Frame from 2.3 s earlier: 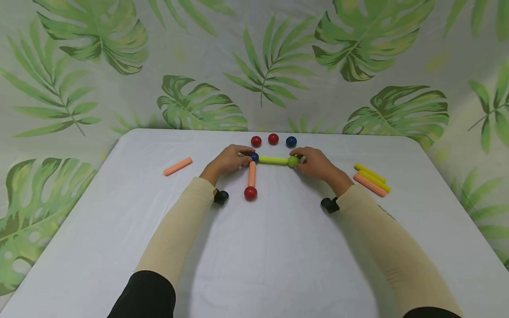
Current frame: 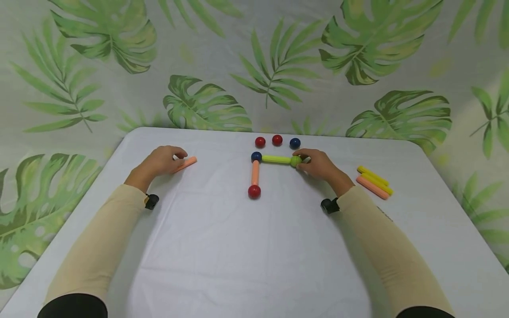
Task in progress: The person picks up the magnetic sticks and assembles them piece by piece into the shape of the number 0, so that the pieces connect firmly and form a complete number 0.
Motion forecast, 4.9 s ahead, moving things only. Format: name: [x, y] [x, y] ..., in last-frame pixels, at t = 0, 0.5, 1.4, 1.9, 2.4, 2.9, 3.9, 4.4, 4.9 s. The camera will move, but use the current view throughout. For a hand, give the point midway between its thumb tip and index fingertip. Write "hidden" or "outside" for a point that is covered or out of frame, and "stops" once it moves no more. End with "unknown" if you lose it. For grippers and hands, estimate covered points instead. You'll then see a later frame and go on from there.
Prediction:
peach magnetic stick: [184, 164] [184, 169] [222, 194] [250, 209] stops
left hand: [189, 159] [196, 161] [231, 184] [257, 198] [257, 197] [256, 199] [249, 196] [251, 184] [257, 187]

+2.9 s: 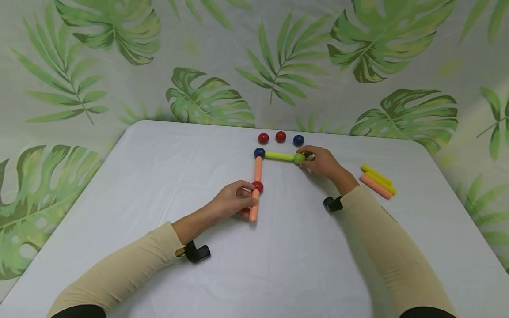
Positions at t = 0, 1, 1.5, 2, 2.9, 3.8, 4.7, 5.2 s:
blue magnetic ball: [298, 140] [298, 140] [298, 140] [298, 140] [298, 140] [299, 140] [310, 145] [318, 146]
left hand: [260, 196] [252, 193] [255, 181] [261, 183] stops
right hand: [302, 158] [301, 158] [301, 158] [302, 159] [301, 156] [301, 140] [310, 145] [317, 147]

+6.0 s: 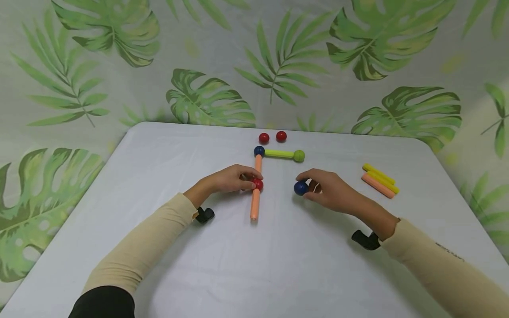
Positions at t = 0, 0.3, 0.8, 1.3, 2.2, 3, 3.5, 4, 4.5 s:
blue magnetic ball: [301, 187] [279, 214] [266, 224] [257, 225] [253, 228] stops
left hand: [262, 183] [263, 182] [263, 182] [263, 182] [263, 182] [263, 183] [262, 182] [257, 180] [243, 202]
right hand: [303, 188] [283, 215] [270, 226] [261, 227] [257, 229] [257, 232] [255, 230] [270, 221] [342, 191]

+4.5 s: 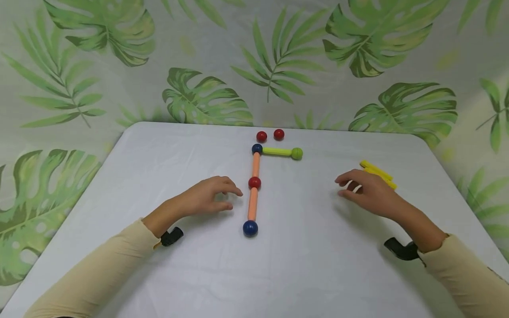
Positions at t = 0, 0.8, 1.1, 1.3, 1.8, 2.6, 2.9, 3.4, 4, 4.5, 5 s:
peach magnetic stick: [375, 182] [375, 182] [374, 182] [374, 182] [370, 185] [345, 194] [327, 201] [305, 214] [286, 226] [276, 231] [277, 231]
left hand: [241, 201] [254, 225] stops
right hand: [340, 188] [377, 180] [379, 182] [379, 183] [374, 187] [350, 195] [332, 201] [308, 214] [289, 227] [278, 230] [281, 218]

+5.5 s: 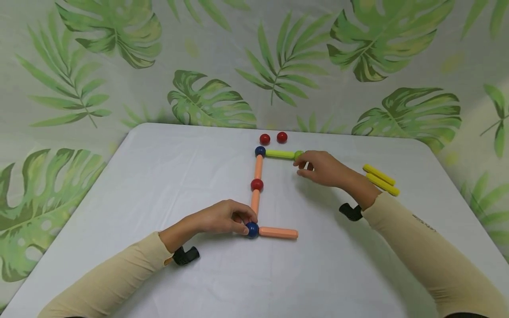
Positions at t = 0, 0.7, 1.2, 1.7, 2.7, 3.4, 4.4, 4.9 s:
red magnetic ball: [265, 139] [265, 139] [265, 139] [271, 143] [273, 143] [284, 136] [323, 189] [336, 214]
right hand: [299, 170] [286, 144] [272, 140] [275, 142] [276, 143] [286, 133] [323, 190] [334, 214]

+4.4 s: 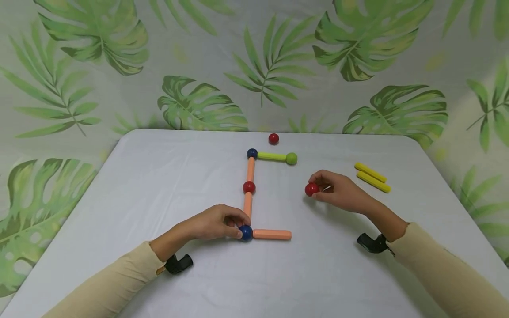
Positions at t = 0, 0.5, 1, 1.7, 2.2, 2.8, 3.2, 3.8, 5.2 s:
red magnetic ball: [312, 189] [325, 214] [324, 220] [312, 231] [304, 235] stops
left hand: [249, 230] [249, 230] [250, 231] [250, 230] [250, 230] [251, 230] [253, 228] [253, 228] [257, 181]
right hand: [314, 190] [326, 214] [326, 221] [314, 231] [306, 235] [302, 233] [303, 230] [304, 233] [376, 182]

